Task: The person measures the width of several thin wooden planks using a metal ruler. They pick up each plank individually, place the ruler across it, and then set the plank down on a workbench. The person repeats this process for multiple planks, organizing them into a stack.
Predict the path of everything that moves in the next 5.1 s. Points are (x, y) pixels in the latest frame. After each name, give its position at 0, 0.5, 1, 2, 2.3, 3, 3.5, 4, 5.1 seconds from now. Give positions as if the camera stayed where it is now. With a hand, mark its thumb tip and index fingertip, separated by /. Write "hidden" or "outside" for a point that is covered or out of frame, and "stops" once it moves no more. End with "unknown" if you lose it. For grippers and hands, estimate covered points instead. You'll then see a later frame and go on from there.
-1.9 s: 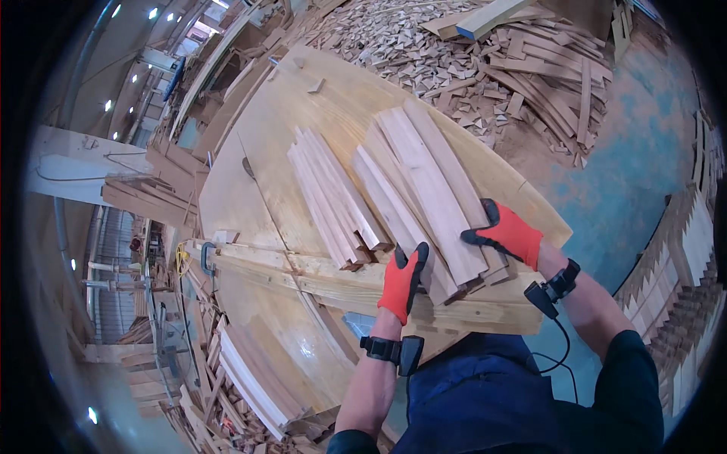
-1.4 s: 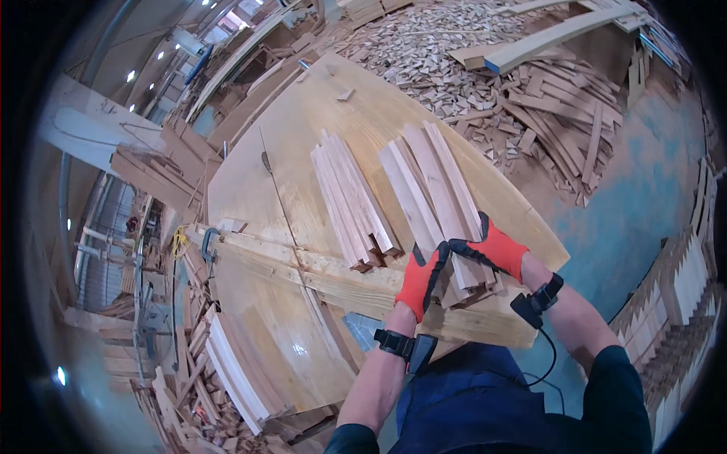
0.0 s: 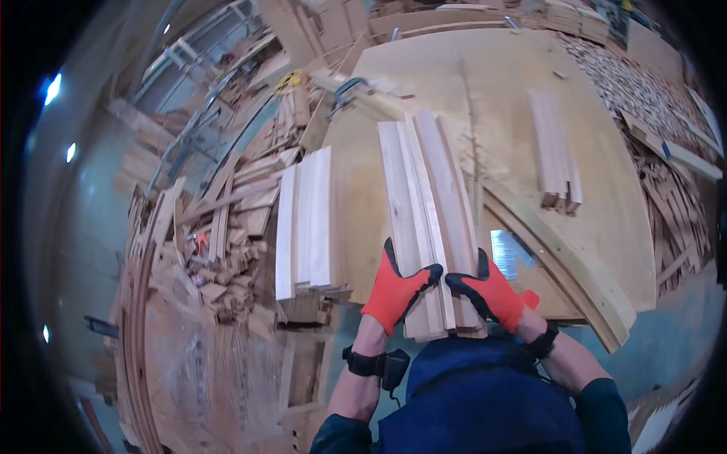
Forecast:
large bundle of wooden planks: (429, 221) (410, 244) (410, 245) (402, 249) (401, 248) (394, 243) (394, 237) (385, 236) (395, 241)
small bundle of wooden planks: (550, 153) (550, 153) (550, 153) (550, 153) (550, 153) (550, 153) (550, 153) (543, 143) (446, 225)
left hand: (436, 265)/(411, 234) (405, 285)/(376, 267) (404, 299)/(382, 273) (399, 303)/(379, 275) (395, 342)/(380, 305) (416, 347)/(413, 309) (412, 335)/(409, 304) (416, 323)/(403, 294) (421, 285)/(398, 261)
right hand: (452, 277)/(460, 251) (422, 297)/(449, 263) (416, 288)/(447, 250) (414, 289)/(423, 272) (417, 290)/(424, 273) (411, 287)/(421, 269) (429, 274)/(443, 254) (535, 172)/(560, 151) (460, 262)/(485, 234)

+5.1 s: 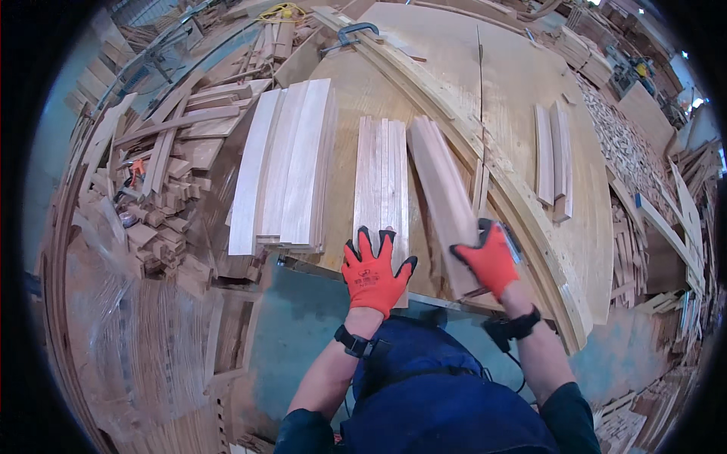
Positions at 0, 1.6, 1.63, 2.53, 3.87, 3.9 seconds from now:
large bundle of wooden planks: (382, 207) (395, 212) (395, 212) (399, 210) (392, 215) (392, 215)
red tape measure: hidden (512, 297) (512, 296) (511, 278) (415, 313) (415, 312)
left hand: (409, 265)/(387, 232) (364, 294)/(357, 282) (364, 293)/(361, 285) (381, 302)/(382, 295) (414, 336)/(414, 310) (413, 336)/(413, 309)
right hand: (460, 248)/(487, 226) (506, 312)/(518, 286) (504, 313)/(517, 285) (527, 263)/(512, 266) (418, 330)/(407, 300) (420, 331)/(408, 298)

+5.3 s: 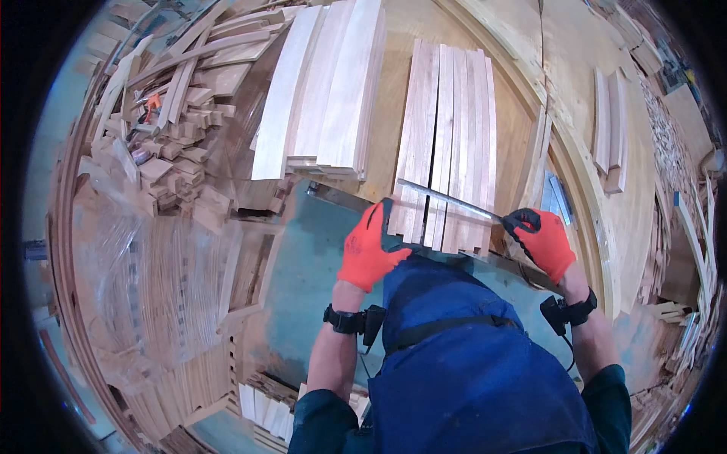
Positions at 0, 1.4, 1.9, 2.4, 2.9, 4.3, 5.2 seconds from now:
red tape measure: (518, 225) (492, 222) (489, 223) (490, 223) (490, 223) (550, 213) (580, 271)
left hand: (402, 250)/(383, 201) (415, 226)/(416, 217) (436, 223)/(430, 212) (435, 225)/(412, 214) (435, 224)/(413, 212) (427, 226)/(416, 215) (430, 244)/(391, 213)
right hand: (513, 225)/(514, 223) (485, 227)/(493, 219) (483, 231)/(493, 221) (483, 234)/(494, 221) (483, 232)/(495, 221) (541, 214)/(543, 209) (595, 177)/(615, 175)

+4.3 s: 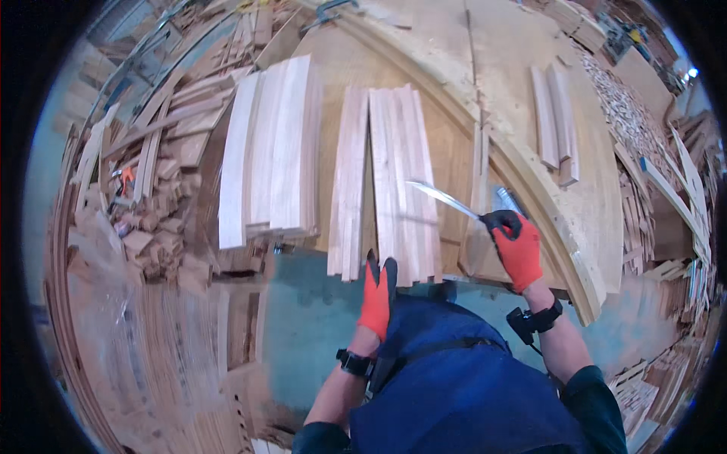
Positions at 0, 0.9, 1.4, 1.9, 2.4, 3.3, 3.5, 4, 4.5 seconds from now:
large bundle of wooden planks: (386, 184) (381, 181) (380, 183) (392, 183) (390, 191) (369, 213) (369, 210) (381, 204) (386, 200)
few thin wooden planks: (565, 123) (565, 124) (585, 129) (451, 178) (427, 187) hidden hidden hidden hidden
pair of thin wooden planks: (545, 117) (545, 117) (545, 117) (545, 117) (545, 117) (548, 111) (549, 106) (553, 124) (421, 162)
red tape measure: (500, 225) (549, 268) stops
left hand: (385, 265)/(376, 255) (389, 281)/(348, 259) (357, 253)/(308, 236) (386, 238)/(339, 213) (378, 247)/(339, 221) (346, 287)/(332, 279) (343, 290)/(329, 286) (341, 285)/(343, 280) (367, 269)/(366, 258)
right hand: (491, 228)/(493, 222) (548, 173)/(569, 164) (590, 182)/(583, 172) (453, 283)/(480, 242) (424, 246)/(452, 223) (535, 134)/(564, 127) (525, 145)/(546, 124) (563, 145)/(559, 137) (437, 260)/(467, 222)

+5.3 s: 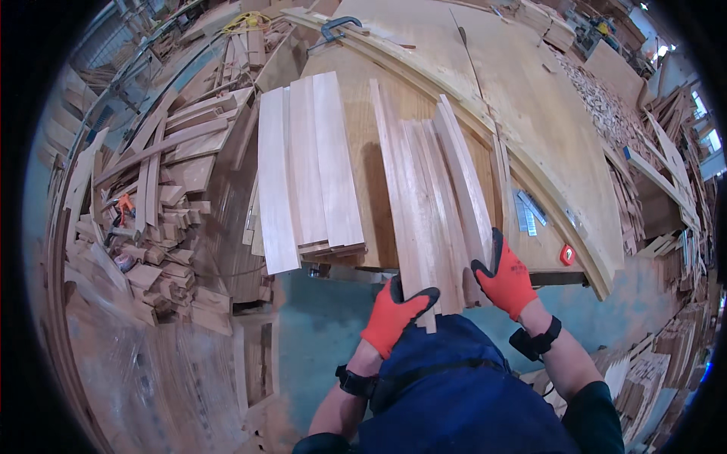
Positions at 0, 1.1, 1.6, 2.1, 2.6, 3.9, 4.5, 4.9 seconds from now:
large bundle of wooden planks: (427, 210) (441, 204) (438, 208) (440, 208) (438, 202) (447, 207) (440, 204) (434, 206)
left hand: (429, 294)/(421, 277) (397, 246)/(407, 253) (402, 244)/(414, 256) (453, 258)/(411, 233) (466, 245)/(416, 196) (454, 247)/(419, 199) (450, 232)/(419, 196) (459, 236)/(418, 199)
right hand: (477, 267)/(498, 231) (427, 237)/(461, 191) (418, 240)/(448, 197) (474, 239)/(484, 230) (461, 251)/(483, 228) (485, 242)/(495, 237) (464, 253)/(470, 228) (466, 250)/(483, 222)

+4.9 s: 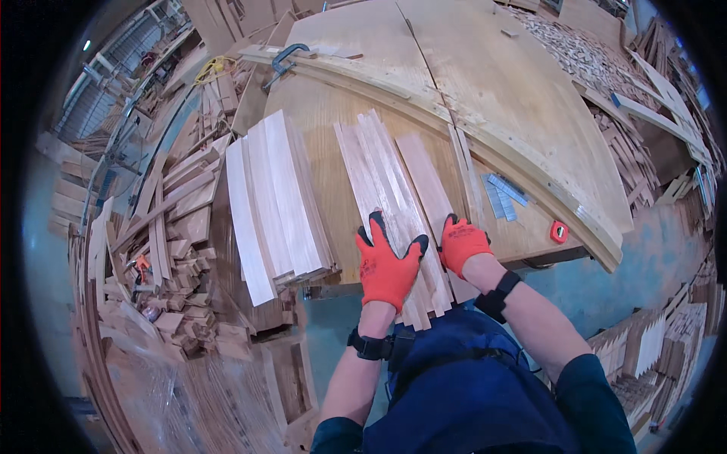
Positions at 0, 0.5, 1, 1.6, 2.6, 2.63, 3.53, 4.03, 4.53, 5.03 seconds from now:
large bundle of wooden planks: (395, 216) (392, 216) (394, 214) (405, 248) (430, 286) (432, 283) (427, 145) (392, 198) (397, 197) (403, 191)
left hand: (418, 243)/(372, 216) (422, 243)/(374, 214) (423, 249)/(375, 216) (402, 279)/(381, 259) (393, 331)/(385, 302) (395, 330)/(385, 298) (383, 232)/(377, 212) (358, 209)/(385, 206) (364, 207)/(383, 221) (386, 226)/(386, 223)
right hand: (442, 250)/(456, 217) (455, 220)/(456, 205) (428, 228)/(432, 236) (427, 280)/(427, 261) (451, 343)/(445, 318) (455, 341)/(448, 316) (441, 263)/(432, 206) (415, 209)/(417, 220) (423, 216)/(421, 223) (429, 208)/(429, 201)

